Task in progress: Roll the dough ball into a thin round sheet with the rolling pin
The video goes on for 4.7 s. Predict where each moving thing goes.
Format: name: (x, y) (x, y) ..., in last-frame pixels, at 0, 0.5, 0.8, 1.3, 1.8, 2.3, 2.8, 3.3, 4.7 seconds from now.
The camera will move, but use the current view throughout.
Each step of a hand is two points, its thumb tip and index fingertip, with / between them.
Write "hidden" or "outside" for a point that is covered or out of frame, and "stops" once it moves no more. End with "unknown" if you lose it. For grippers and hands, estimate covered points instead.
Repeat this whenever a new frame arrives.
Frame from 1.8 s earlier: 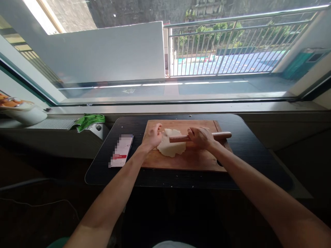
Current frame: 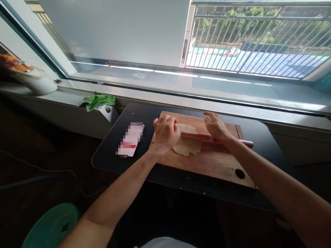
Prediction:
wooden rolling pin with red label: (213, 139) (215, 138) (218, 144) (217, 139) (215, 136) (204, 134) (193, 137) (192, 136) (191, 130)
left hand: (176, 123)/(178, 124) (199, 123)/(196, 115) (202, 132)/(200, 122) (200, 128)/(200, 118) (200, 122)/(196, 120) (189, 125)/(182, 128) (177, 120)/(174, 113) (179, 125)/(178, 116) (176, 116)/(173, 112)
right hand: (205, 118)/(202, 113) (220, 124)/(222, 119) (222, 131)/(222, 123) (222, 126)/(223, 119) (225, 123)/(221, 123) (217, 126)/(215, 133) (204, 125)/(203, 122) (199, 126)/(200, 119) (199, 118)/(201, 112)

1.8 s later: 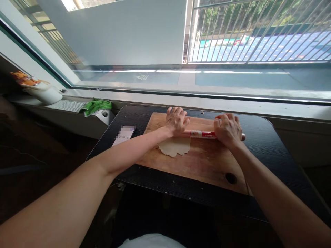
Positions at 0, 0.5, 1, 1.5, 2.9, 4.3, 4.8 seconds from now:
wooden rolling pin with red label: (207, 135) (193, 134) (184, 137) (182, 136) (182, 129) (183, 134) (185, 134)
left hand: (189, 121)/(187, 119) (175, 125)/(170, 129) (166, 120)/(164, 113) (167, 126)/(167, 116) (165, 116)/(164, 111) (173, 121)/(171, 112) (174, 121)/(173, 113)
right hand: (217, 121)/(215, 121) (207, 125)/(206, 132) (194, 124)/(194, 120) (189, 126)/(192, 118) (189, 116)/(193, 110) (188, 118)/(191, 112) (189, 118)/(192, 113)

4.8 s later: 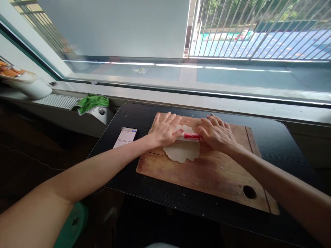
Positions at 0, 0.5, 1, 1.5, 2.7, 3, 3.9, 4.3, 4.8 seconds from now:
wooden rolling pin with red label: (192, 137) (192, 132) (191, 127) (190, 126) (195, 127) (213, 128) (209, 141) (200, 145) (203, 145)
flattened pale dough: (182, 145) (182, 145) (182, 145) (182, 145) (182, 145) (181, 139) (193, 141) stops
left hand: (182, 123)/(180, 113) (181, 120)/(179, 110) (180, 114)/(176, 105) (179, 110)/(175, 102) (175, 120)/(170, 123) (173, 135)/(166, 135) (184, 115)/(185, 115) (186, 135)/(188, 125) (187, 132)/(190, 121)
right hand: (198, 120)/(200, 114) (198, 119)/(198, 113) (199, 115)/(201, 108) (199, 111)/(202, 105) (195, 125)/(197, 128) (211, 134)/(216, 134) (213, 144)/(216, 142) (203, 128)/(204, 121) (202, 131)/(201, 123)

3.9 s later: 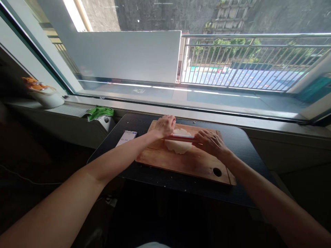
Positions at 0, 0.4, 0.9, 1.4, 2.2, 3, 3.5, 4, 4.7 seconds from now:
wooden rolling pin with red label: (191, 140) (186, 144) (187, 144) (187, 139) (189, 140) (189, 141) (189, 138) (187, 132) (190, 135)
left hand: (173, 120)/(174, 121) (175, 136)/(177, 129) (175, 134)/(178, 126) (175, 128)/(176, 122) (176, 130)/(177, 124) (176, 132)/(179, 125) (176, 130)/(178, 123) (175, 124)/(175, 118) (177, 128)/(178, 121)
right hand: (194, 142)/(197, 141) (187, 131)/(188, 127) (186, 133)/(186, 128) (187, 127)/(188, 124) (188, 128)/(188, 125) (189, 129)/(189, 126) (188, 128)/(188, 124) (188, 123)/(188, 119) (189, 125)/(189, 122)

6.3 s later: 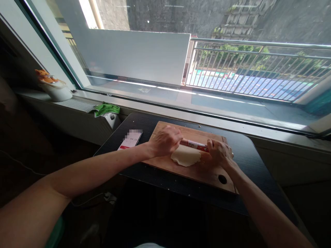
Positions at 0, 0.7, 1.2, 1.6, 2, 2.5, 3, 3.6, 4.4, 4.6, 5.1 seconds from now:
wooden rolling pin with red label: (201, 147) (196, 145) (195, 144) (195, 142) (196, 140) (196, 142) (195, 146) (196, 140) (197, 142) (194, 138) (194, 142)
left hand: (178, 148)/(178, 147) (187, 129)/(188, 124) (186, 133)/(185, 127) (186, 128)/(185, 122) (186, 126)/(185, 121) (185, 129)/(184, 125) (187, 136)/(187, 129) (186, 130)/(187, 123) (185, 137)/(187, 130) (184, 130)/(184, 125) (183, 136)/(185, 129)
right hand: (211, 139)/(209, 145) (201, 133)/(202, 131) (199, 134)/(200, 131) (201, 129)/(204, 127) (201, 128)/(205, 126) (199, 132)/(202, 128) (199, 137)/(199, 132) (197, 131)/(199, 126) (195, 136)/(195, 129) (195, 131)/(196, 125) (192, 136)/(193, 130)

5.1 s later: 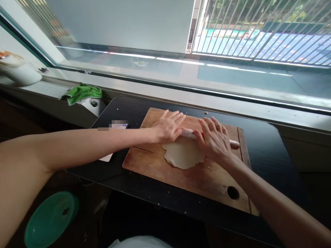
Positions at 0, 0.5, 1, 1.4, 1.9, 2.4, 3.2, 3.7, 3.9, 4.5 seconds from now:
wooden rolling pin with red label: (199, 136) (200, 119) (231, 137) (232, 137) (233, 137) (200, 144) (199, 131) (197, 132) (202, 138) (200, 129)
flattened pale dough: (184, 149) (184, 149) (188, 151) (183, 144) stops
left hand: (184, 127)/(187, 116) (178, 113)/(177, 110) (177, 142)/(173, 141) (175, 136)/(174, 120) (162, 140)/(166, 128) (183, 131)/(186, 120) (187, 114)/(188, 109) (186, 118)/(189, 111) (186, 125)/(191, 117) (186, 111)/(186, 102)
right hand: (196, 128)/(197, 117) (204, 109)/(204, 112) (237, 130)/(235, 133) (236, 130)/(234, 132) (237, 129)/(235, 132) (206, 136)/(204, 131) (209, 116)/(212, 110) (206, 118)/(209, 111) (204, 126)/(202, 119) (206, 114)/(210, 107)

